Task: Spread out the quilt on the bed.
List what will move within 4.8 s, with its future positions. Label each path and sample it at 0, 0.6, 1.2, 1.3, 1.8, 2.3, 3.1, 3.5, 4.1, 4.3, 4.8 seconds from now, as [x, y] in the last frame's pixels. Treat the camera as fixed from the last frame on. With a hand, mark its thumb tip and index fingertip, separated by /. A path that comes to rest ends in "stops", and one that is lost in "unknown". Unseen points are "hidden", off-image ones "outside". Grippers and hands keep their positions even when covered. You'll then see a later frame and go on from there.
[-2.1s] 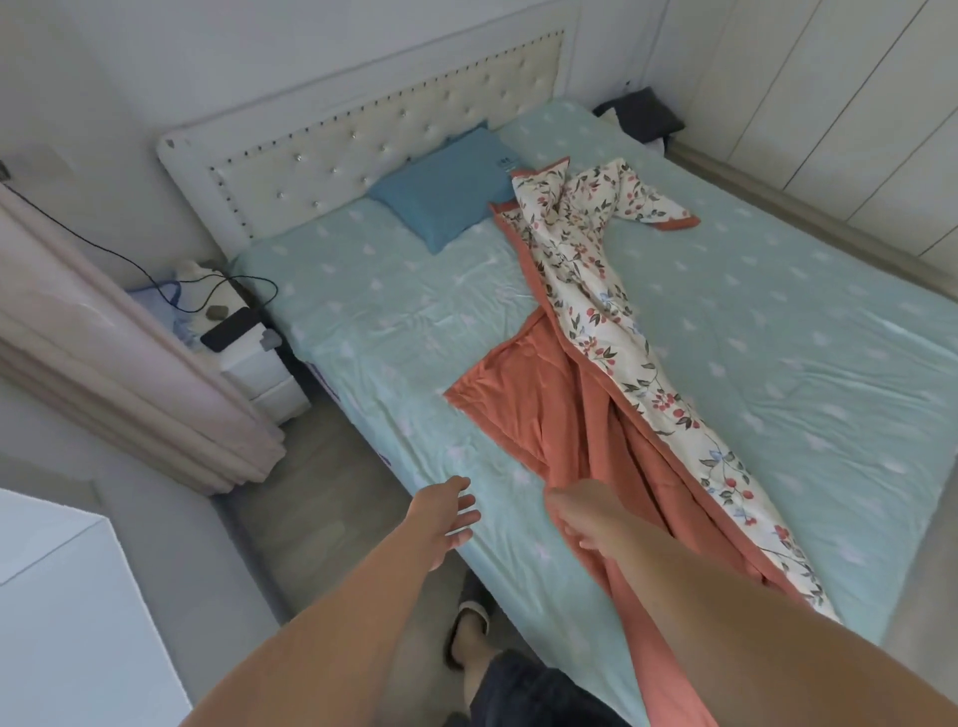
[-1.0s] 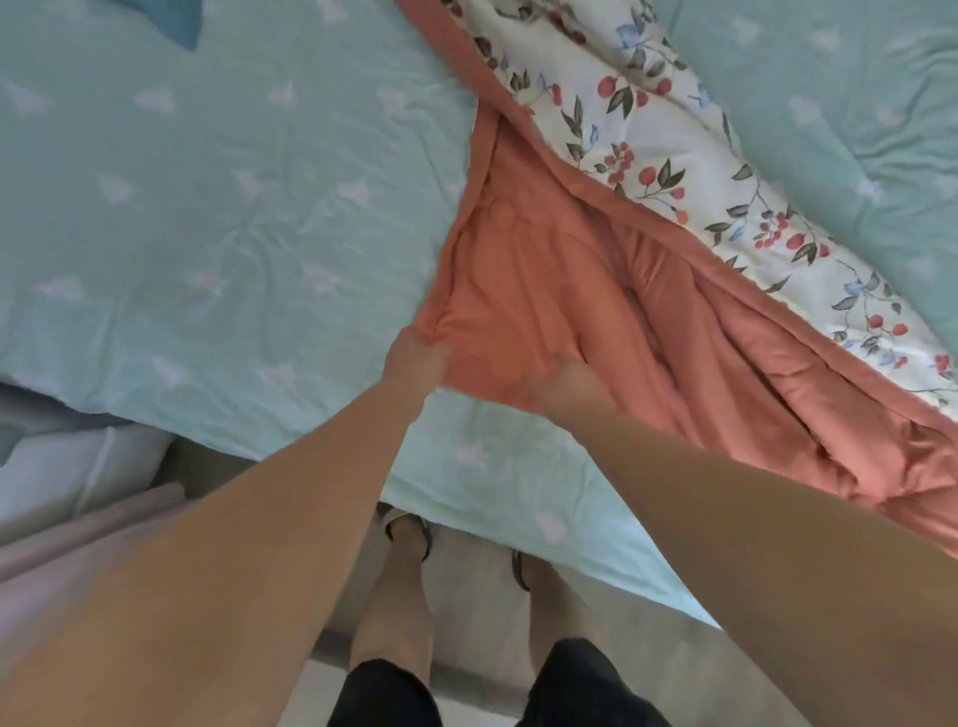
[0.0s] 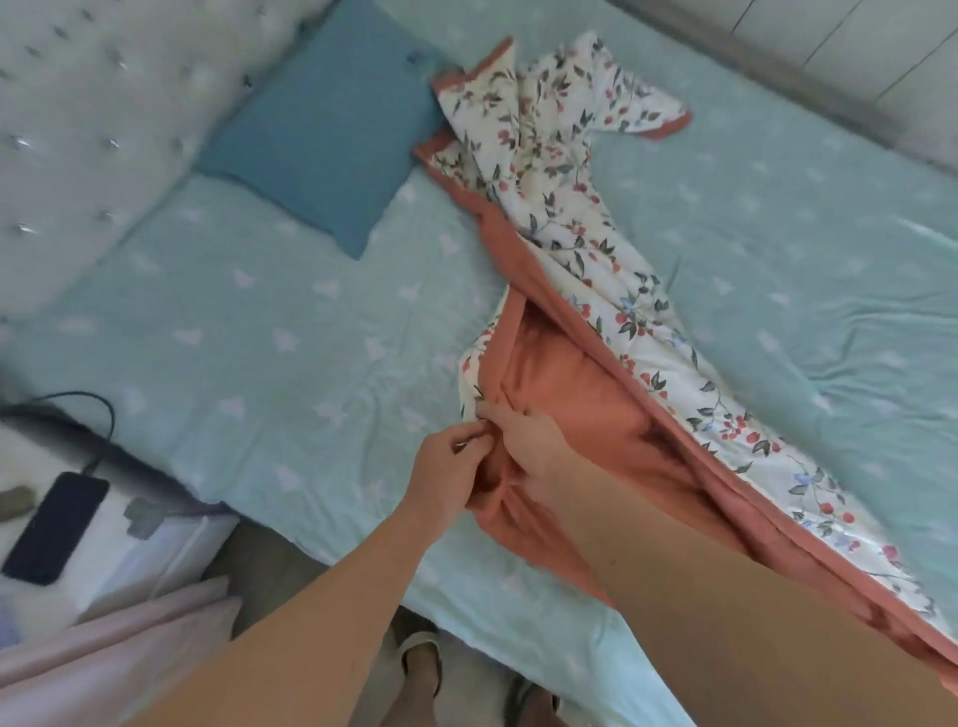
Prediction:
floral quilt with orange trim: [621, 360] [446, 366] [295, 283] [380, 354] [530, 428] [659, 663] outside outside outside outside outside
left hand: [486, 442]/[501, 431] [4, 125]/[48, 135] unknown
right hand: [473, 407]/[484, 421] outside unknown

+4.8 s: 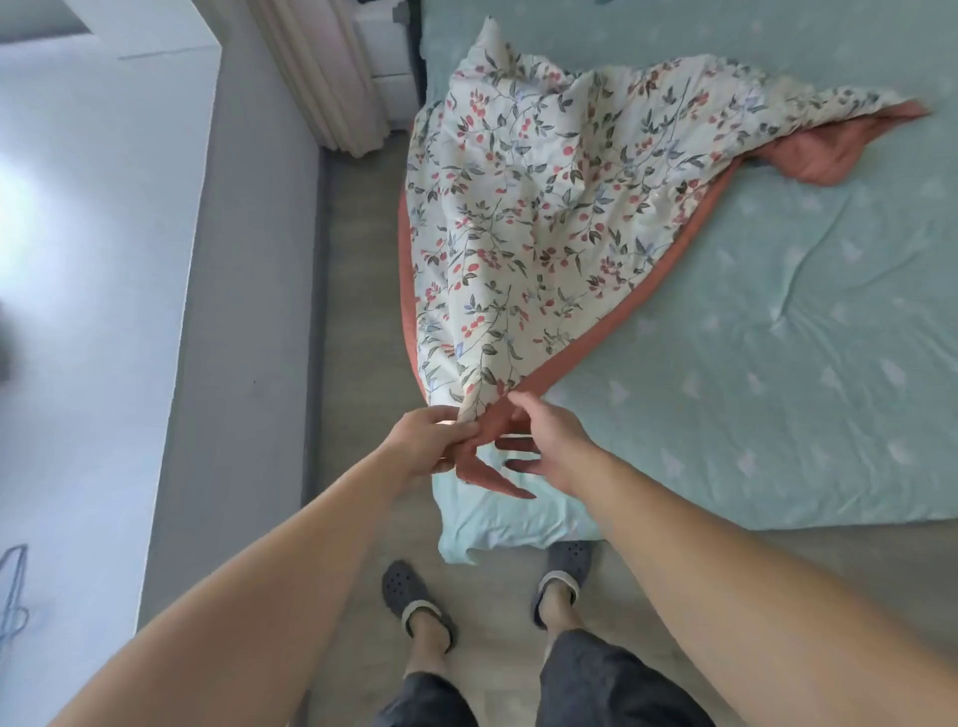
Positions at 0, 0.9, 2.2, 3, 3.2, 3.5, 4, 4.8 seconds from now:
floral quilt with orange trim: [546, 202] [528, 275] [657, 281] [747, 305] [781, 312] [852, 331] [891, 384] outside
left hand: [481, 434]/[478, 431] [488, 458]/[483, 479] [616, 488]/[597, 491] [728, 512]/[693, 517] [778, 445]/[720, 443] [906, 452]/[903, 469] outside/[881, 477] outside
right hand: [507, 400]/[498, 419] [484, 490]/[483, 490] [673, 426]/[665, 431] [785, 438]/[769, 440] [835, 460]/[828, 457] [946, 443]/[920, 456] outside outside

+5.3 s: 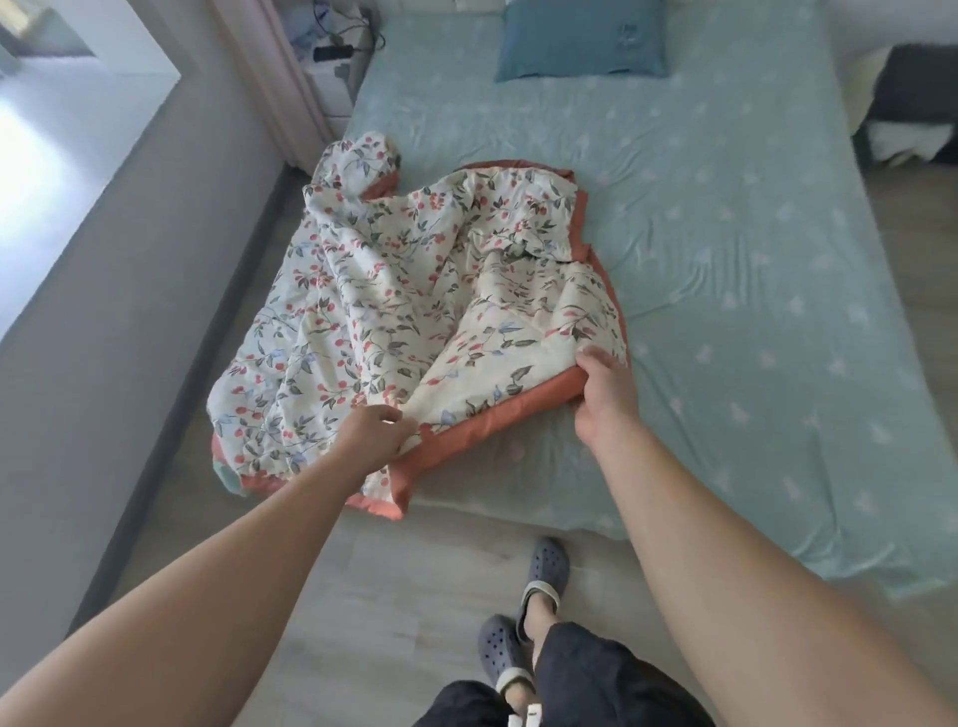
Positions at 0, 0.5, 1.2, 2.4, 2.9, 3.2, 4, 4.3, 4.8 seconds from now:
floral quilt with orange trim: [412, 315] [450, 330] [558, 295] [761, 306] [842, 333] outside outside outside outside
left hand: [413, 421]/[408, 425] [577, 415]/[579, 423] [601, 395]/[587, 405] [862, 447]/[877, 444] [932, 492]/[944, 483] outside outside outside outside
right hand: [568, 353]/[574, 344] [606, 434]/[608, 417] [657, 429]/[654, 425] [857, 440]/[837, 463] [921, 472]/[898, 476] outside outside outside outside

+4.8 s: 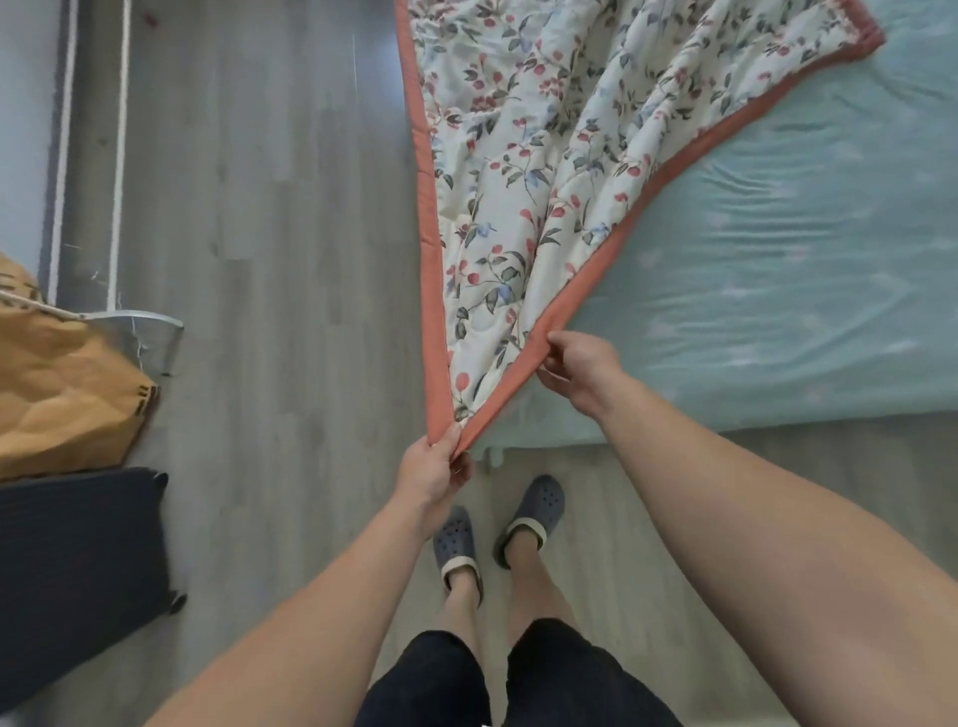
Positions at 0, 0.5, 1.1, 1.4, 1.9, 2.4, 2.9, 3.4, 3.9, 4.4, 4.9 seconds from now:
floral quilt with orange trim: [554, 120] [554, 226] [562, 258] [561, 261] [589, 263] [629, 272] [671, 263] [684, 292] [745, 282] [774, 273] [794, 267]
left hand: [459, 432]/[462, 436] [448, 460]/[448, 457] [523, 441]/[554, 465] [572, 403]/[580, 404] [588, 440]/[593, 449] [645, 446]/[650, 444] [750, 399]/[758, 408] [744, 410]/[752, 411] [846, 397]/[847, 395] [890, 387]/[903, 387] [852, 400]/[847, 392]
right hand: [551, 342]/[548, 340] [548, 448]/[549, 451] [579, 433]/[578, 437] [610, 345]/[610, 350] [671, 425]/[671, 431] [702, 346]/[694, 349] [782, 420]/[781, 425] [796, 313]/[785, 312] [874, 351]/[870, 355] [917, 402]/[917, 406] [911, 284]/[917, 293]

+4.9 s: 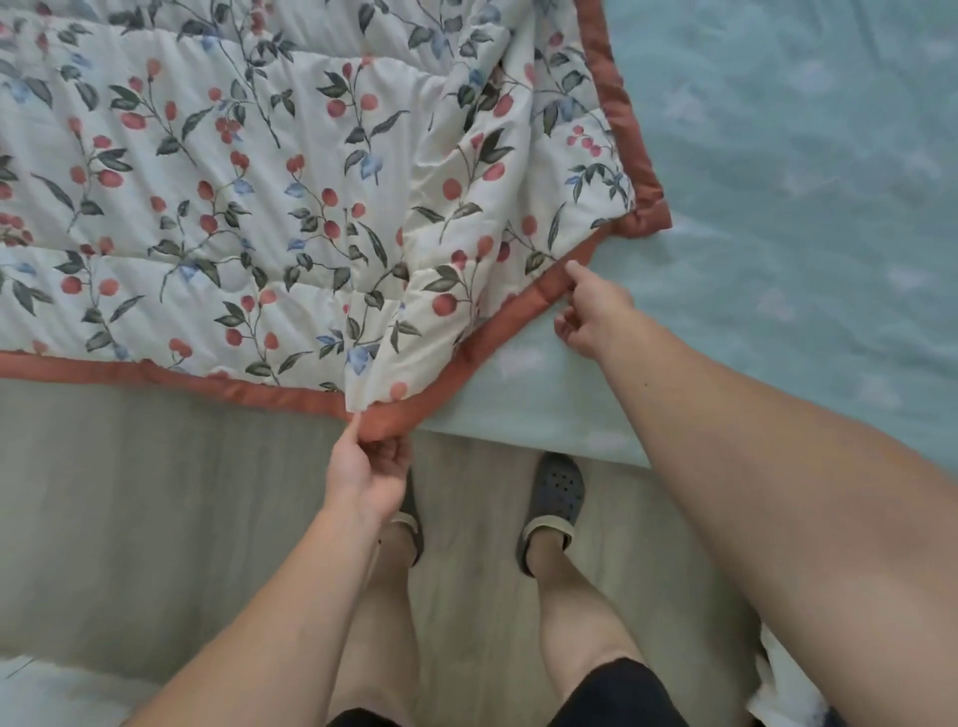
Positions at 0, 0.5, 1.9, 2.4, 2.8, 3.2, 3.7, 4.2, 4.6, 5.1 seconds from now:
floral quilt with orange trim: [299, 165] [327, 180] [687, 215] [742, 238] [723, 255] [655, 272] [565, 300] [524, 299] [487, 293] [457, 279]
left hand: [369, 413]/[384, 400] [446, 400]/[447, 385] [769, 468]/[777, 472] [874, 498]/[880, 503] [833, 508]/[836, 518] [704, 456]/[698, 452] [665, 465]/[661, 467] [579, 466]/[576, 474] [482, 439]/[489, 458] [435, 420]/[441, 434]
right hand: [561, 266]/[566, 283] [599, 322]/[600, 324] [897, 490]/[896, 498] outside [932, 513]/[931, 519] [874, 493]/[857, 496] [842, 491]/[815, 495] [724, 482]/[716, 484] [663, 482]/[657, 489] [558, 464]/[558, 469]

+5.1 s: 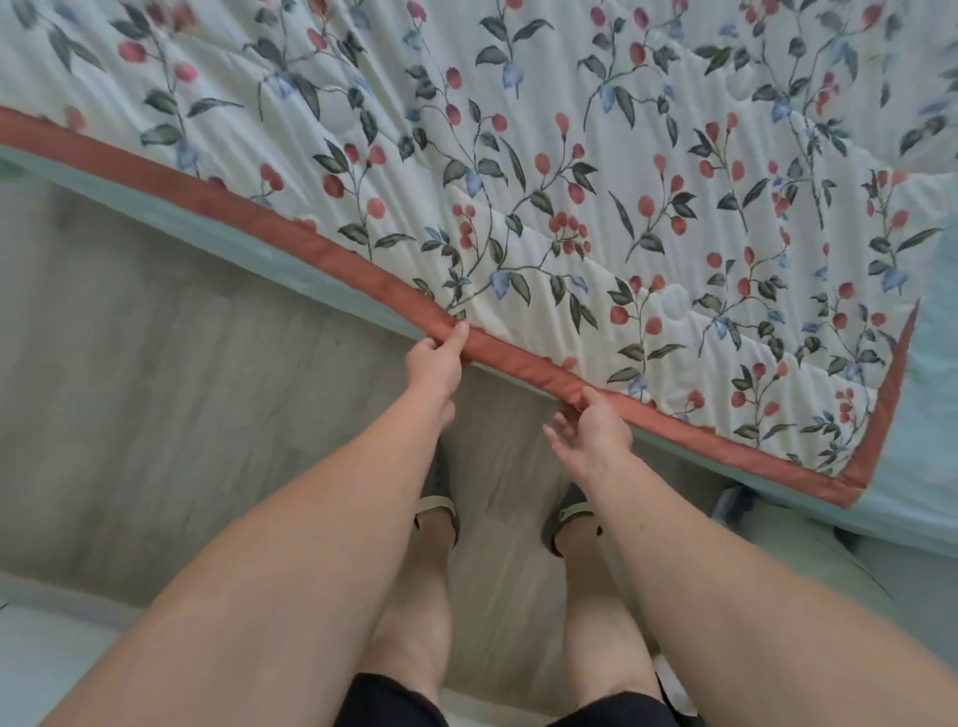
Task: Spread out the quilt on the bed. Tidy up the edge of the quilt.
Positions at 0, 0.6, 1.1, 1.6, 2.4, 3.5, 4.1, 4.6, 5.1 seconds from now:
floral quilt with orange trim: [524, 172] [433, 30] outside outside outside outside stops
left hand: [467, 317]/[464, 338] [308, 242]/[320, 251] [168, 233]/[168, 230] outside outside outside [152, 217]/[175, 52] outside outside
right hand: [578, 390]/[573, 398] [419, 326]/[408, 372] [244, 217]/[264, 177] [143, 169]/[138, 102] outside outside outside/[575, 671] outside outside

